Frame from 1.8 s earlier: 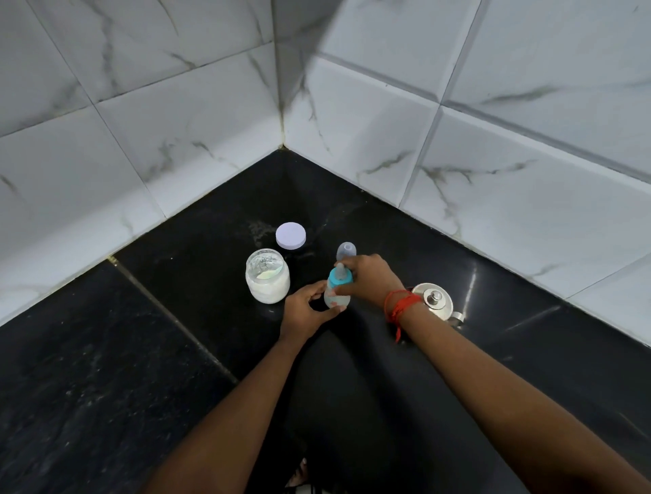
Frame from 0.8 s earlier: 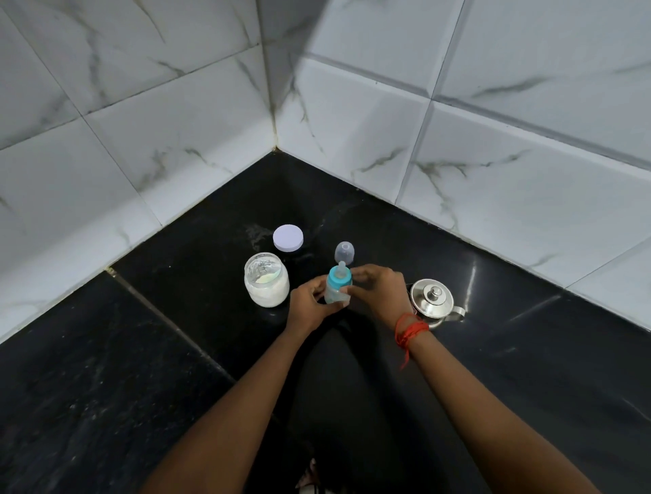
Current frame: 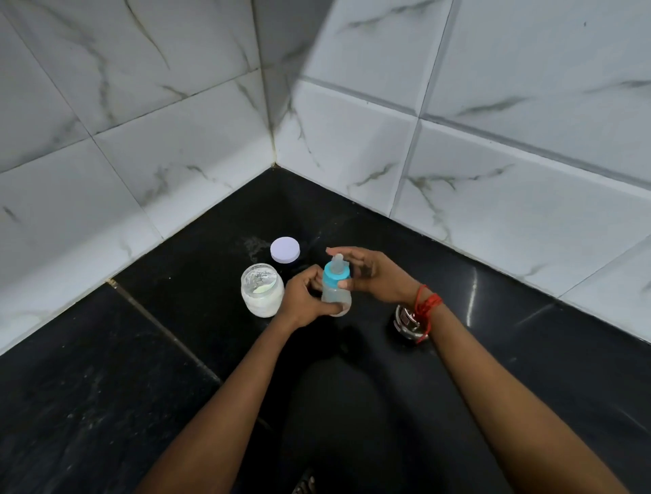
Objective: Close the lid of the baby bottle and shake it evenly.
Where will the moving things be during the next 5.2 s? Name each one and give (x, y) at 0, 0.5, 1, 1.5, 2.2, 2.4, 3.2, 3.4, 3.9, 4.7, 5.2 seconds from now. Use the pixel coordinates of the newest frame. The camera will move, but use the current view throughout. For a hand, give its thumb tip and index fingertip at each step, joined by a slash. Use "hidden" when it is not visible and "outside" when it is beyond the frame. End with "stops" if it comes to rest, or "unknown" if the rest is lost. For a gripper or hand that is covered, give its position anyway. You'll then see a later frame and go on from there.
baby bottle with blue collar: (337, 287) (346, 274) (334, 292) (335, 293) (336, 294) (337, 294) (336, 290) (337, 289) (381, 267) (391, 280) (405, 276)
clear plastic bottle cap: (339, 262) (339, 262) (339, 262) (340, 250) (342, 248) (338, 270) (339, 276) (342, 272) (416, 236) (404, 246) (446, 260)
left hand: (341, 307)/(329, 282) (346, 286)/(329, 292) (346, 306)/(334, 282) (339, 314)/(328, 288) (338, 315)/(327, 291) (338, 315)/(327, 290) (339, 314)/(330, 293) (340, 314)/(331, 294) (337, 321)/(326, 299) stops
right hand: (340, 285)/(332, 255) (339, 280)/(350, 253) (355, 258)/(342, 234) (346, 253)/(339, 236) (354, 254)/(338, 228) (347, 272)/(327, 249) (331, 299)/(336, 260) (325, 286)/(332, 276) (440, 223)/(375, 243) (425, 222)/(397, 246) (446, 240)/(414, 251)

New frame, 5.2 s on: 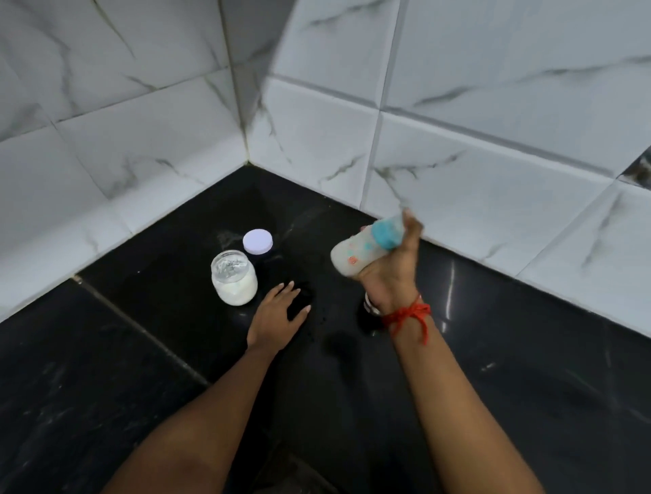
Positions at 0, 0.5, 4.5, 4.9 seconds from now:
baby bottle with blue collar: (366, 247) (386, 215) hidden hidden
clear plastic bottle cap: (401, 227) (423, 192) hidden hidden
right hand: (401, 210)/(374, 224) (409, 184)/(381, 195) unknown

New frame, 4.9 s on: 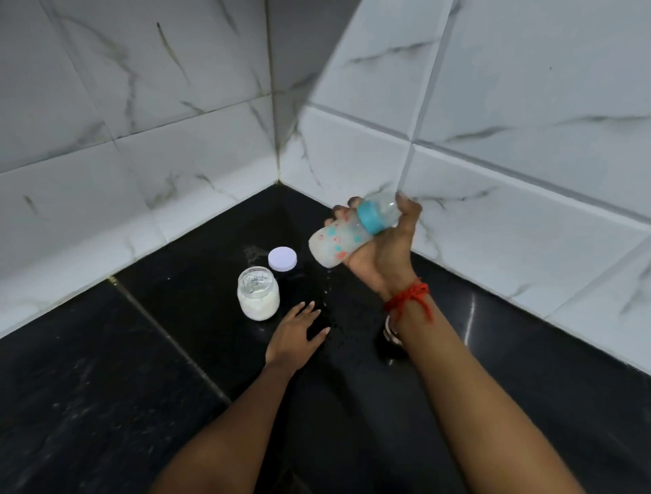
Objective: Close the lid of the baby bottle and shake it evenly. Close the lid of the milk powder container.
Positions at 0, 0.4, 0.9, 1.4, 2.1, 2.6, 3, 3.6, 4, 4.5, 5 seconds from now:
baby bottle with blue collar: hidden hidden (347, 253) (339, 302) (338, 308) stops
clear plastic bottle cap: hidden hidden (368, 222) (347, 287) (343, 291) stops
lavender jar lid: (283, 259) (283, 259) (283, 259) (283, 259) (283, 259) (277, 257) (273, 258) (255, 260) (254, 280) (254, 276) (250, 282)
left hand: (327, 325)/(318, 305) (325, 325)/(317, 305) (326, 324)/(318, 304) (325, 326)/(316, 305) (307, 333)/(305, 322) (263, 323)/(237, 295) (268, 314)/(247, 287) stops

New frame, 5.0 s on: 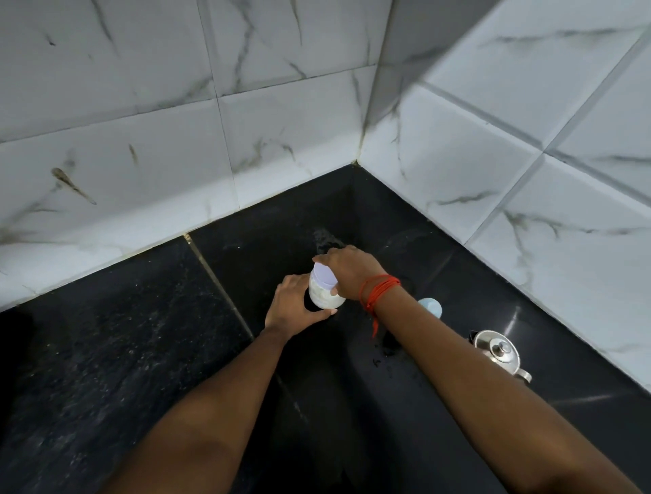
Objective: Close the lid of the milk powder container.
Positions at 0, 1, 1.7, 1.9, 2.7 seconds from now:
lavender jar lid: (325, 274) (316, 258) stops
small lidded steel pot: (496, 354) (489, 362) (496, 341) (493, 288) (375, 288)
left hand: (334, 310)/(317, 277) (349, 339)/(332, 314) stops
right hand: (334, 289)/(317, 257) (476, 322)/(506, 314) (487, 338)/(515, 334) (487, 298)/(503, 268) (379, 302)/(365, 268)

